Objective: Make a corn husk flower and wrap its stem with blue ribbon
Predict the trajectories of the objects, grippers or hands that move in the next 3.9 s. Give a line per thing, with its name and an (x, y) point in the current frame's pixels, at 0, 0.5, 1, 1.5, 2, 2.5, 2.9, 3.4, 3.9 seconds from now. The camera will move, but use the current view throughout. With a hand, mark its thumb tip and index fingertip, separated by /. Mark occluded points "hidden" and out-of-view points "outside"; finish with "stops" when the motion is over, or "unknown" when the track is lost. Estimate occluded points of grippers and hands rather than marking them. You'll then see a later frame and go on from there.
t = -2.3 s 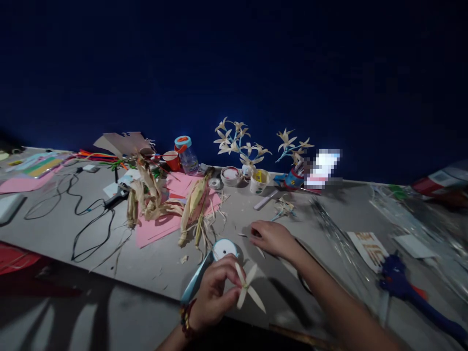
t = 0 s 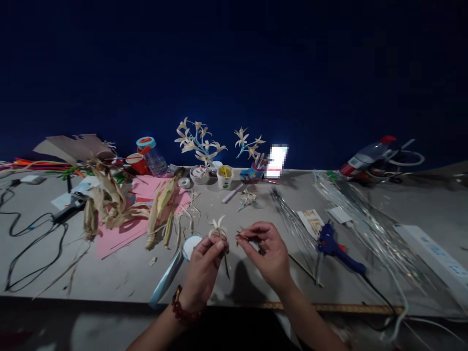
corn husk flower with stem: (219, 230) (226, 232) (228, 237) (229, 237) (229, 237) (234, 252) (236, 254) (235, 258) (236, 259)
left hand: (223, 242)/(221, 246) (230, 245)/(227, 250) (232, 248)/(227, 253) (232, 248)/(227, 253) (231, 249)/(227, 254) (232, 257)/(233, 263) (232, 257)/(231, 266) (230, 262)/(230, 271) (233, 264)/(233, 271)
right hand: (240, 240)/(248, 231) (247, 242)/(246, 245) (244, 240)/(238, 242) (242, 238)/(237, 241) (245, 242)/(249, 235) (241, 256)/(240, 254) (240, 258)/(241, 257) stops

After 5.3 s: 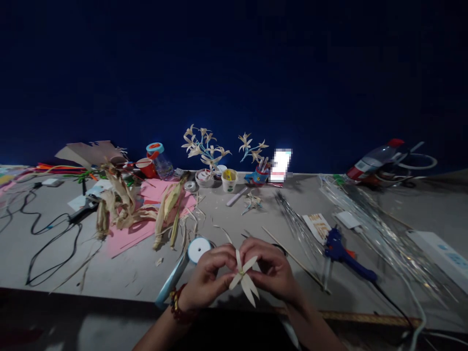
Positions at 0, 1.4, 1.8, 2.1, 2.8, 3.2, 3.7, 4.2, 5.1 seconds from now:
corn husk flower with stem: (243, 273) (238, 253) (236, 246) (237, 246) (236, 256) (230, 242) (230, 240) (233, 240) (233, 248)
left hand: (242, 276)/(235, 281) (239, 263)/(234, 270) (239, 258)/(235, 261) (239, 257)/(235, 260) (236, 261)/(235, 266) (233, 252)/(230, 256) (234, 250)/(228, 252) (232, 245)/(229, 237) (231, 251)/(231, 250)
right hand: (242, 275)/(241, 274) (244, 261)/(240, 260) (245, 247)/(243, 246) (244, 246)/(243, 248) (260, 244)/(259, 253) (240, 259)/(240, 257) (233, 258)/(239, 261) stops

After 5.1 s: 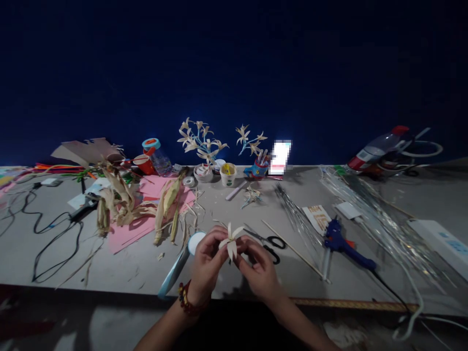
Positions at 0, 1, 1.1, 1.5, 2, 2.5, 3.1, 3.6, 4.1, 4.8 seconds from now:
corn husk flower with stem: (231, 242) (236, 256) (235, 256) (239, 258) (239, 258) (239, 259) (239, 257) (239, 256) (237, 259) (237, 260)
left hand: (229, 245)/(230, 244) (233, 260)/(236, 259) (233, 260)/(236, 259) (236, 261)/(238, 262) (237, 262)/(240, 263) (235, 262)/(239, 264) (236, 261)/(239, 261) (231, 263)/(231, 245) (230, 268)/(240, 265) (230, 264)/(235, 265)
right hand: (234, 253)/(235, 255) (245, 257)/(239, 259) (244, 256)/(240, 261) (246, 258)/(242, 262) (245, 258)/(243, 262) (245, 258)/(244, 263) (245, 256)/(244, 261) (245, 256)/(243, 261) (242, 258)/(241, 263) (242, 260)/(242, 263)

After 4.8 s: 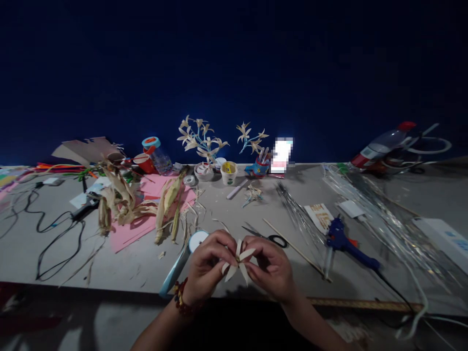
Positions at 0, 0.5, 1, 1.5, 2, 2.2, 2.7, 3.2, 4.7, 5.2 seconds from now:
corn husk flower with stem: (238, 260) (239, 258) (238, 257) (237, 256) (238, 259) (238, 258) (232, 243) (230, 236) (237, 254) (241, 260)
left hand: (231, 265)/(236, 266) (233, 261)/(236, 262) (231, 258)/(233, 262) (232, 258)/(232, 247) (235, 259)/(236, 256) (237, 258)/(235, 257) (231, 246)/(229, 245) (230, 239)/(229, 233) (230, 255)/(236, 253) (235, 261)/(242, 261)
right hand: (243, 260)/(243, 264) (243, 260)/(245, 264) (243, 260)/(243, 263) (243, 257)/(241, 260) (245, 261)/(246, 262) (245, 261)/(246, 263) (239, 253)/(241, 249) (232, 248)/(227, 248) (243, 255)/(240, 258) (245, 263)/(246, 261)

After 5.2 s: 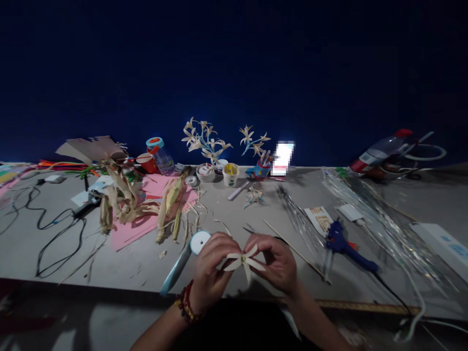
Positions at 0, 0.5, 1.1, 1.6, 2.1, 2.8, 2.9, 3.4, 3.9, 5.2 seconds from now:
corn husk flower with stem: (244, 258) (249, 266) (251, 261) (248, 255) (253, 262) (246, 256) (245, 254) (245, 246) (244, 252) (249, 236)
left hand: (239, 259)/(245, 260) (242, 265)/(252, 265) (246, 263)/(254, 262) (246, 255)/(249, 256) (246, 261)/(252, 263) (243, 257)/(245, 256) (243, 255)/(244, 255) (236, 249)/(239, 240) (237, 255)/(244, 255) (247, 238)/(246, 243)
right hand: (249, 261)/(249, 259) (250, 264)/(251, 253) (251, 261)/(251, 254) (250, 258)/(250, 253) (253, 261)/(249, 258) (247, 261)/(245, 253) (245, 259)/(243, 254) (246, 254)/(243, 259) (244, 257)/(247, 266) (248, 249)/(250, 253)

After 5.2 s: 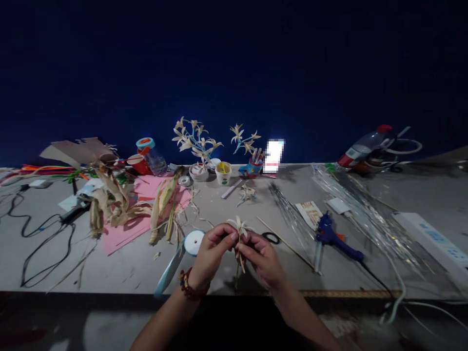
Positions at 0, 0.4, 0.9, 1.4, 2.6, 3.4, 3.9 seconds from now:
corn husk flower with stem: (240, 232) (240, 231) (241, 228) (260, 216) (257, 250) (279, 228) (255, 236)
left hand: (238, 234)/(237, 239) (237, 234)/(237, 235) (232, 235)/(234, 242) (169, 230)/(173, 249) (230, 236)/(235, 244) unknown
right hand: (239, 245)/(241, 249) (238, 245)/(242, 250) (239, 241)/(241, 244) (258, 227)/(257, 230) (236, 243)/(227, 238) (254, 224)/(258, 231) (233, 251)/(232, 234)

